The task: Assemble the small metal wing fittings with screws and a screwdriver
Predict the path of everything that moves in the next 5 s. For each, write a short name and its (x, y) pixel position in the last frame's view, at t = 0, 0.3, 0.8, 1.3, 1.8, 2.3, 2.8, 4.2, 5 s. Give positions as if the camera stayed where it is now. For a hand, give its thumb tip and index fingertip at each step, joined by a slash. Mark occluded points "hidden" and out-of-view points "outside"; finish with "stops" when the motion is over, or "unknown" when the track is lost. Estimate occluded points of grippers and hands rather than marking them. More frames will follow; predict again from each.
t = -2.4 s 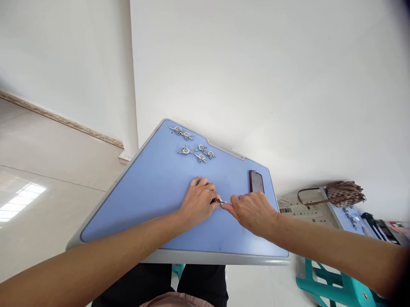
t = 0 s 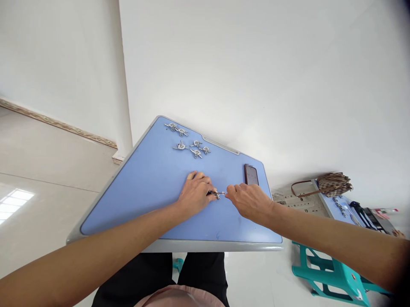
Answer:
right hand: (231, 195)/(235, 197) (230, 197)/(232, 197) (235, 195)/(234, 194) (233, 197)/(232, 196) (234, 196)/(232, 195) (230, 194)/(233, 195) (230, 197)/(231, 198) (222, 183)/(223, 189) (220, 187)/(216, 186)

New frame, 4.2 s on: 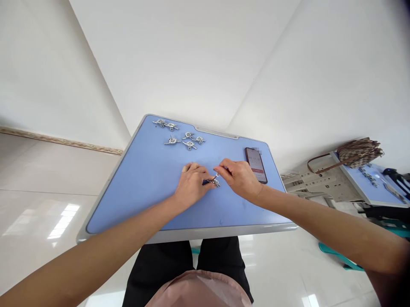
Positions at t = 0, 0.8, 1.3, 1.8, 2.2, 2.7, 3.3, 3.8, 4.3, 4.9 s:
small screwdriver: (218, 175) (220, 177) (223, 177) (226, 180) (224, 177) (223, 173) (217, 169) (222, 168) (217, 170) (232, 168)
right hand: (216, 169)/(220, 175) (215, 174)/(213, 174) (217, 175)/(220, 178) (220, 180)/(216, 181) (216, 179)/(214, 179) (215, 174)/(216, 175) (216, 174)/(219, 180) (218, 174)/(214, 170) (211, 171)/(219, 179) (226, 170)/(224, 172)

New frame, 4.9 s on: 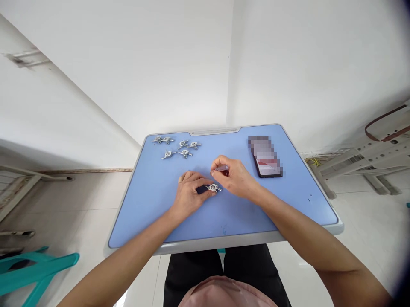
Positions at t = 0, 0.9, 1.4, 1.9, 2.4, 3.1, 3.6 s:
small metal wing fitting: (213, 188) (203, 179) (211, 185) stops
small screwdriver: (220, 169) (226, 166) (224, 172) (222, 173) (222, 174) (222, 175) (218, 179)
left hand: (215, 190)/(214, 184) (204, 180)/(205, 176) (211, 185)/(213, 182) stops
right hand: (213, 173)/(212, 175) (221, 162)/(224, 170) (218, 173)/(219, 178) (215, 176)/(215, 180) (216, 176)/(216, 180) (216, 178)/(216, 181) (209, 179)/(223, 182)

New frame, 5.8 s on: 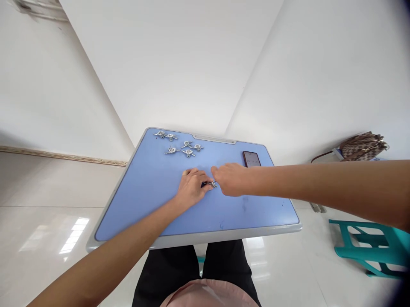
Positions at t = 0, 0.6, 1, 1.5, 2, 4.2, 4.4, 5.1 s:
small screwdriver: (215, 180) (217, 176) (217, 176) (217, 177) (215, 176) hidden (221, 172) (223, 166)
left hand: (211, 184)/(213, 186) (210, 184)/(213, 182) (209, 184)/(210, 182) (209, 184)/(211, 181) (210, 184)/(210, 182) (219, 187)/(218, 184) (213, 185)/(211, 185) (211, 183)/(210, 181)
right hand: (224, 182)/(221, 181) (218, 177)/(219, 181) (222, 176)/(219, 175) (225, 179)/(219, 173) (214, 174)/(220, 172) (214, 185)/(212, 185) (215, 175)/(218, 174) (217, 159)/(222, 171)

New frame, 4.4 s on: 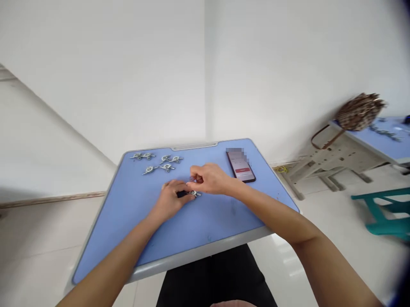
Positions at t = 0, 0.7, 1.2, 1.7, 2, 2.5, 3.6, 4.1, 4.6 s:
small metal wing fitting: (194, 194) (192, 192) (192, 192) (192, 193) (190, 193) (189, 194) (191, 193) (190, 195) (185, 191)
small screwdriver: (196, 179) (198, 172) (196, 172) (208, 178) (212, 193) (207, 192) (201, 185) (196, 186) (195, 178)
left hand: (195, 194)/(194, 194) (191, 192)/(192, 191) (191, 192)/(192, 189) (191, 196)/(193, 191) (188, 193)/(191, 191) (188, 194)/(192, 191) (191, 196)/(191, 194) (190, 198)/(191, 193) (185, 194)/(188, 178)
right hand: (190, 184)/(193, 181) (188, 167)/(200, 177) (189, 169)/(196, 177) (208, 179)/(202, 182) (219, 195)/(210, 197) (213, 190)/(204, 192) (198, 188)/(198, 186) (196, 188)/(194, 188) (192, 179)/(195, 183)

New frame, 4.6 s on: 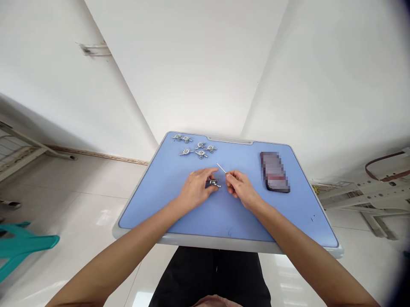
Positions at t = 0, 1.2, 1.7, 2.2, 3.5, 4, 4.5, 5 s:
small screwdriver: (227, 174) (227, 176) (228, 180) (229, 183) (232, 178) (230, 186) (231, 177) (230, 174)
left hand: (214, 186)/(219, 172) (218, 185)/(221, 175) (216, 182)/(226, 178) (217, 184)/(226, 178) (225, 187)/(225, 184) (227, 186)/(229, 187) (225, 192)/(224, 188) (224, 183)/(222, 181)
right hand: (224, 174)/(225, 179) (222, 180)/(228, 181) (220, 181)/(228, 184) (222, 183)/(227, 188) (224, 179)/(225, 181) (219, 187)/(221, 189) (223, 180)/(225, 183) (226, 178)/(224, 180)

